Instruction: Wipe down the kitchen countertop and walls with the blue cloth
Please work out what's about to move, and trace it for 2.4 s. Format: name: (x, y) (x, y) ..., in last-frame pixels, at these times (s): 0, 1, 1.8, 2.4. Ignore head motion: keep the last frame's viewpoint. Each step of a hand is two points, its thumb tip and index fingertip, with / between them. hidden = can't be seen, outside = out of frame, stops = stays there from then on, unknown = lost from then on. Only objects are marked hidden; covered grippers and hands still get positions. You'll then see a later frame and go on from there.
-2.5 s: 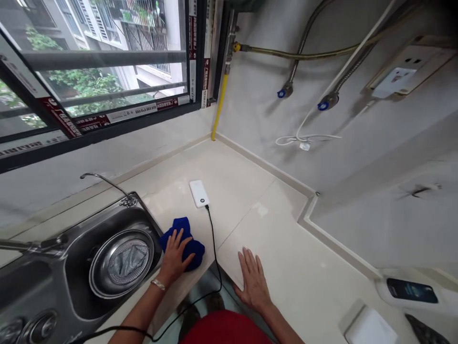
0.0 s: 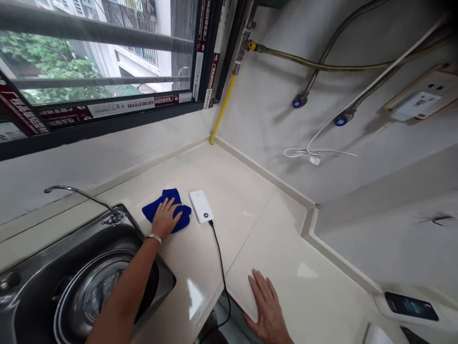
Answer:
blue cloth: (167, 210) (147, 219) (162, 253) (136, 213)
left hand: (180, 212)/(180, 205) (159, 218)/(148, 211) (171, 250)/(162, 240) (147, 209)/(140, 202)

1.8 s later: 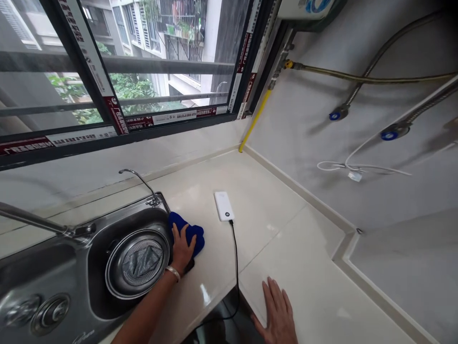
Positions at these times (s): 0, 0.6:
blue cloth: (186, 236) (170, 200)
left hand: (193, 236)/(187, 226) (179, 198)/(174, 192)

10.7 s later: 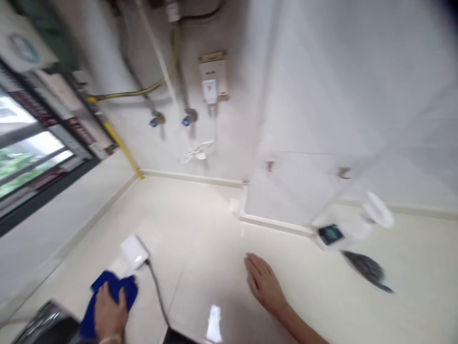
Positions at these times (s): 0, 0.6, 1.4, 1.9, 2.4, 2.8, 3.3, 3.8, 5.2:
blue cloth: (109, 300) (107, 308) (96, 292) (74, 276) (84, 273) (104, 295) (135, 333) (125, 313) (95, 301)
left hand: (127, 280)/(113, 275) (119, 296)/(106, 295) (107, 278)/(95, 281) (87, 262)/(72, 268) (98, 262)/(91, 260) (118, 287)/(115, 277) (146, 334)/(150, 311) (138, 307)/(137, 292) (107, 289)/(98, 286)

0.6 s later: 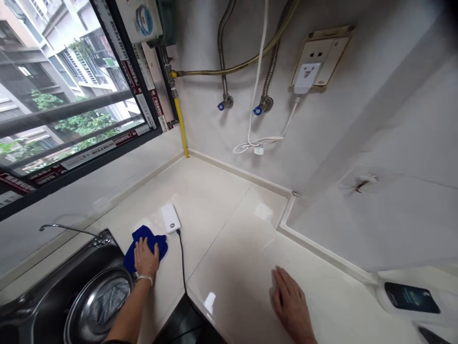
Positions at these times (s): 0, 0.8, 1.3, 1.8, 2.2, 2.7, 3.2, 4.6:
blue cloth: (145, 247) (140, 232) (127, 214) (133, 214) (144, 237) (162, 276) (157, 257) (138, 238)
left hand: (155, 242)/(145, 238) (149, 225)/(139, 223) (137, 207)/(127, 207) (144, 210)/(139, 206) (155, 235)/(154, 227) (170, 281)/(175, 266) (167, 257)/(168, 246) (147, 233)/(141, 228)

